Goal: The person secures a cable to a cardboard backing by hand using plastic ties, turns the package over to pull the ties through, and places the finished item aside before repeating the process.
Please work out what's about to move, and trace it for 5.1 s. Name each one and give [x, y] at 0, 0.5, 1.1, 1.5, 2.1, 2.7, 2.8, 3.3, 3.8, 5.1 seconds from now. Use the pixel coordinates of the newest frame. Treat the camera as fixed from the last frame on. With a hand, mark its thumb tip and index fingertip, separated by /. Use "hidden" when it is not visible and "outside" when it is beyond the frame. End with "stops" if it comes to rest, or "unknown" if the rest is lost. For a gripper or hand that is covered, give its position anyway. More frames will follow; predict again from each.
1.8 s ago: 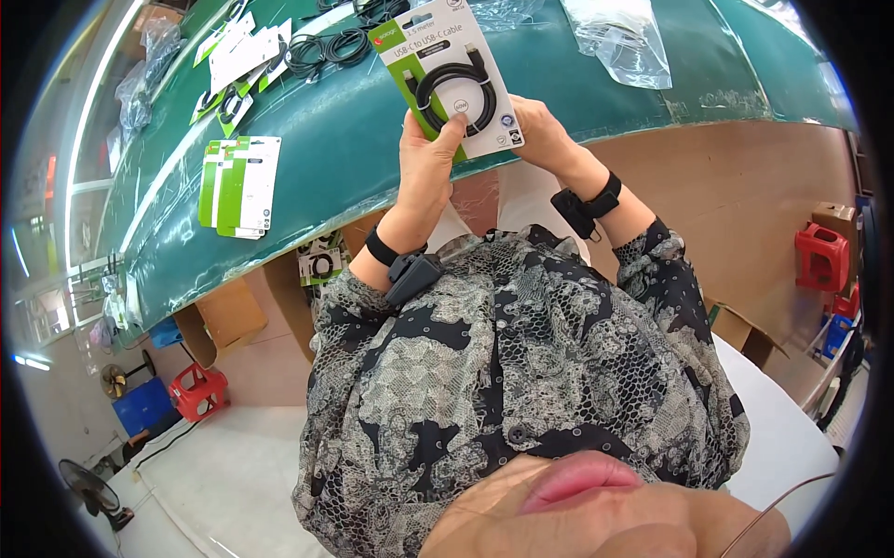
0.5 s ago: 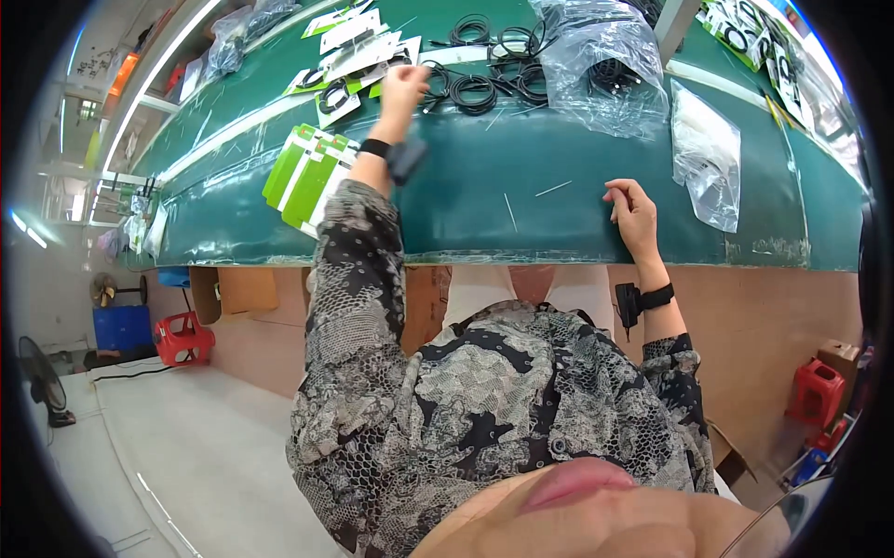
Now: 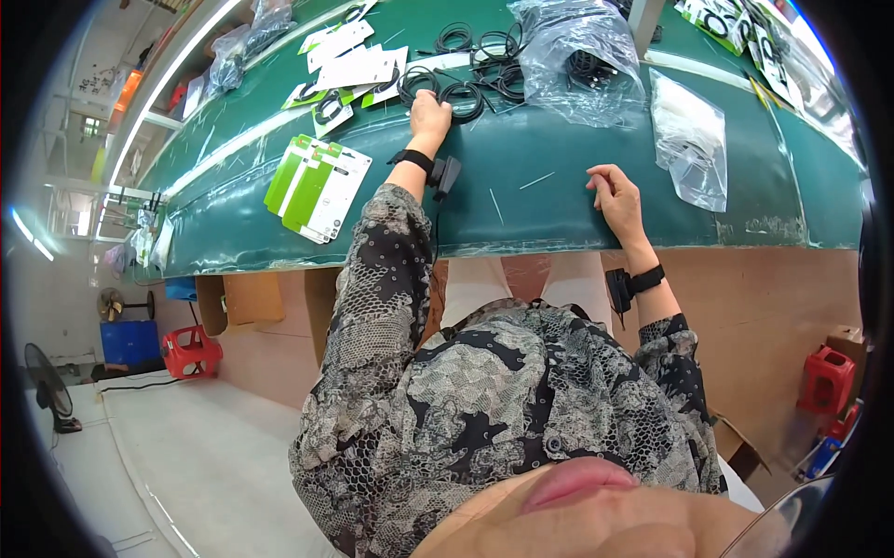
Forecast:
coiled black USB cable: [462, 102] [557, 157] [555, 169] [565, 175] [573, 185] [580, 183] [577, 184] [579, 198] [576, 201] [558, 207]
left hand: [443, 100]/[429, 95] [521, 104]/[526, 85] [535, 168]/[552, 161] [511, 159]/[548, 158] [538, 174]/[552, 175] [544, 170]/[563, 180] [541, 171]/[564, 181] [546, 182]/[559, 199] [545, 185]/[559, 201] [544, 191]/[539, 207]
right hand: [597, 176]/[591, 172] [573, 155]/[562, 151] [598, 180]/[572, 163] [605, 182]/[576, 168] [616, 191]/[591, 165] [614, 191]/[597, 168] [614, 193]/[595, 168] [617, 195]/[591, 190] [613, 193]/[585, 191] [578, 210]/[565, 200]

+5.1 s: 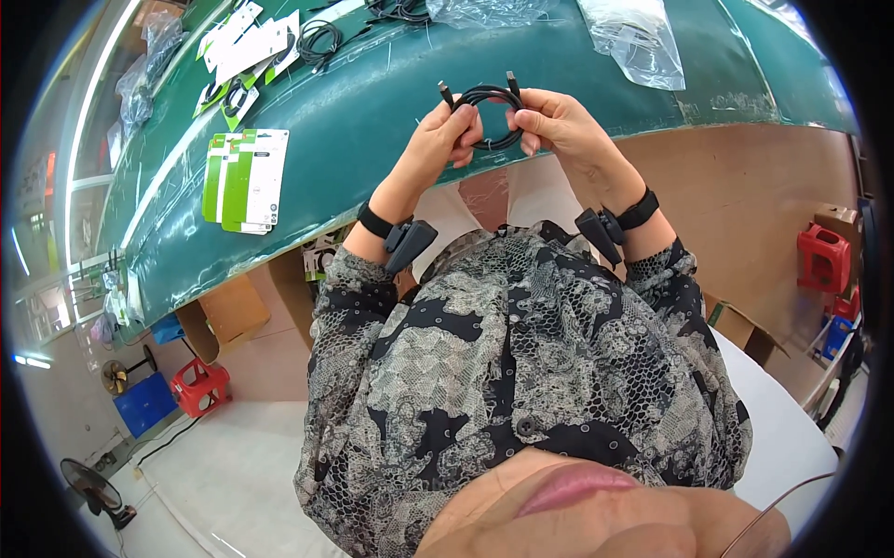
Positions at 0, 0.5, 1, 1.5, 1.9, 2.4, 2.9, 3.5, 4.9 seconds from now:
coiled black USB cable: [487, 116] [496, 104] [512, 96] [541, 87] [572, 95] [531, 83] [524, 87] [453, 89] [441, 108]
green and white backing card: [256, 181] [256, 181] [253, 178] [252, 188] [252, 193] [250, 194] [240, 202] [369, 79] [410, 121]
left hand: [471, 105]/[471, 124] [324, 126]/[302, 104] [256, 201]/[214, 213] [250, 217]/[229, 239] [250, 227]/[249, 245] [244, 226]/[246, 251] [236, 236]/[238, 252] [345, 125]/[340, 112] [427, 128]/[424, 120]
right hand: [514, 115]/[498, 108] [532, 99]/[508, 91] [555, 99]/[525, 85] [579, 90]/[547, 74] [601, 96]/[580, 85] [556, 105]/[547, 77] [549, 105]/[540, 80] [458, 96]/[447, 99] [471, 137]/[457, 116]

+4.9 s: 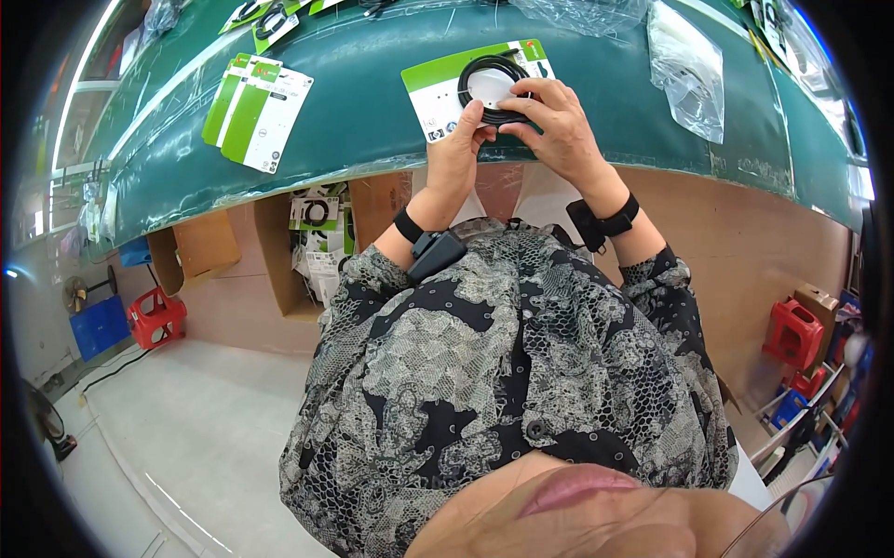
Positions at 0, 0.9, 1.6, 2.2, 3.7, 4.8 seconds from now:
coiled black USB cable: [493, 88] [487, 90] [487, 97] [505, 92] [549, 64] [526, 52]
green and white backing card: [475, 89] [491, 103] [495, 106] [503, 99] [584, 70] [543, 53]
left hand: [474, 103]/[471, 94] [490, 118]/[487, 100] [488, 117]/[488, 101] [504, 111]/[501, 93] [526, 79]/[553, 81] [516, 72]/[540, 76]
right hand: [515, 124]/[509, 100] [519, 123]/[505, 111] [532, 123]/[511, 110] [525, 86]/[521, 66] [598, 128]/[598, 119] [579, 115]/[579, 104]

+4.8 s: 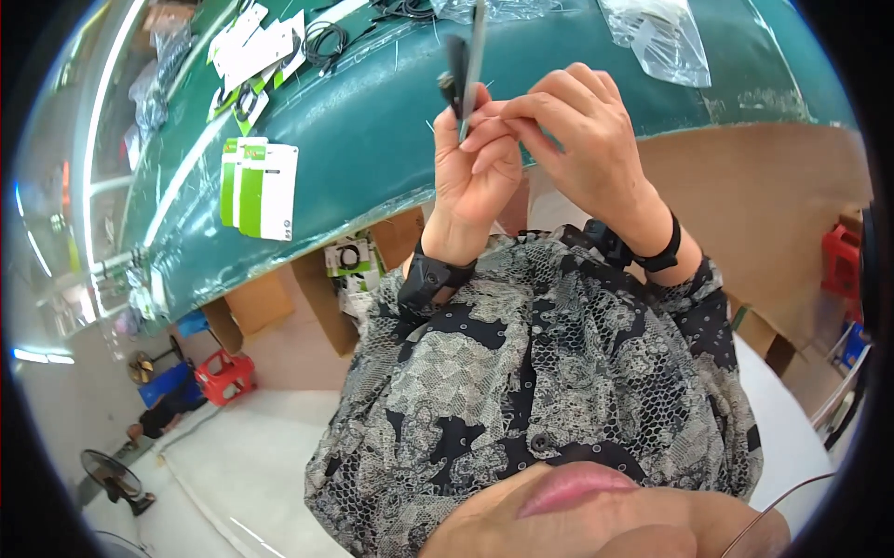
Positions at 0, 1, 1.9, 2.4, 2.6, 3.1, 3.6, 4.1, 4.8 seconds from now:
coiled black USB cable: [455, 73] [484, 37] [473, 61] [490, 62] [511, 73] [594, 112] hidden hidden hidden
green and white backing card: [472, 67] [535, 36] [478, 68] [483, 61] [500, 65] [539, 99] [575, 135] [584, 145] [579, 158]
left hand: [454, 97]/[477, 93] [478, 67]/[510, 54] [481, 91]/[466, 69] [487, 88]/[467, 64] [494, 103]/[480, 74] [502, 122]/[495, 83] [506, 141]/[525, 125] [506, 156]/[526, 144] [513, 154]/[537, 146]
right hand: [523, 122]/[516, 112] [558, 97]/[546, 77] [519, 94]/[499, 78] [523, 111]/[513, 107] [519, 114]/[509, 113] [514, 129]/[504, 100] [514, 174]/[492, 113] [540, 139]/[486, 89] unknown

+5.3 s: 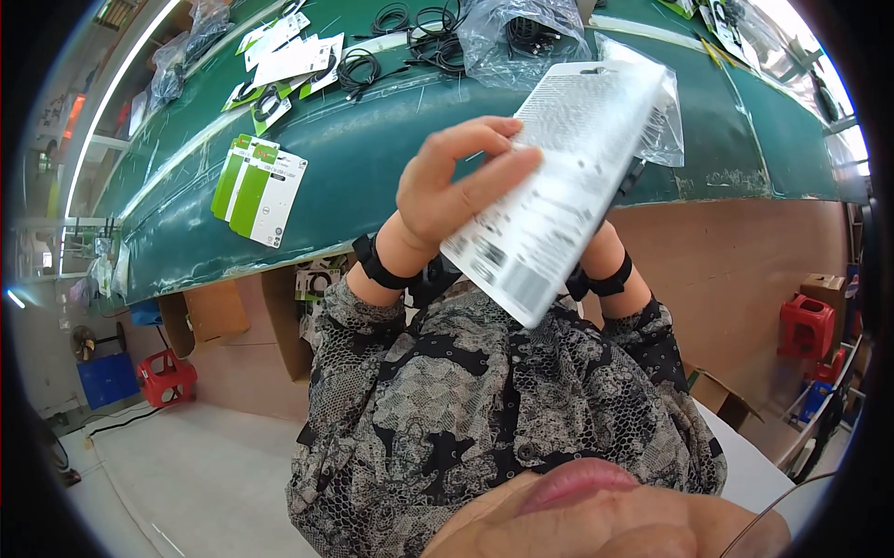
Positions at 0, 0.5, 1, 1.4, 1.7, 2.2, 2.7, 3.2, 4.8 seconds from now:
coiled black USB cable: [624, 184] [500, 100] [506, 108] [502, 109] [501, 114] stops
green and white backing card: [556, 184] [489, 91] [494, 104] [497, 103] [500, 104] [498, 101] [498, 103] [498, 105] [491, 114]
thin white plastic tie: hidden [510, 143] [527, 132] [531, 141] [524, 138] [526, 135] [515, 142] [523, 136] [507, 139]
left hand: [517, 174]/[533, 156] [490, 123]/[471, 95] [499, 136]/[483, 109] [497, 139]/[483, 113] [494, 146]/[479, 115] [493, 137]/[480, 109] unknown
right hand: [515, 207]/[513, 174] [533, 150]/[536, 146] [531, 116]/[536, 103] [532, 122]/[534, 109] [536, 133]/[538, 120] [541, 142]/[538, 122] [530, 152]/[525, 140] [542, 138]/[542, 130] [522, 148]/[525, 139]

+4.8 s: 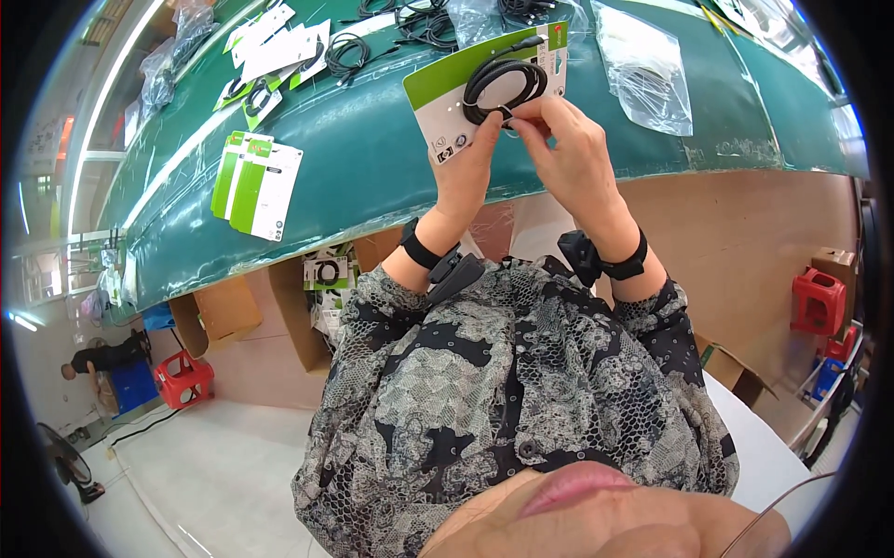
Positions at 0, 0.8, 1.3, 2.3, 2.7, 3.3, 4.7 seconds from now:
coiled black USB cable: [503, 88] [486, 91] [499, 111] [498, 112] [475, 105] [527, 145] [498, 161]
green and white backing card: [486, 88] [488, 92] [500, 114] [502, 120] [479, 108] [518, 142] [488, 153]
thin white plastic tie: [504, 113] [498, 130] [503, 153] [497, 149] [486, 135] hidden hidden
left hand: [497, 117]/[483, 99] [477, 117]/[470, 99] [492, 140]/[486, 119] [485, 133]/[482, 112] [463, 132]/[466, 115] [483, 118]/[514, 126] [507, 134]/[538, 136]
right hand: [522, 122]/[524, 111] [578, 101]/[576, 93] [512, 138]/[514, 106] [520, 141]/[512, 126] [517, 135]/[508, 119] [576, 92]/[576, 84] [278, 554]/[249, 511]

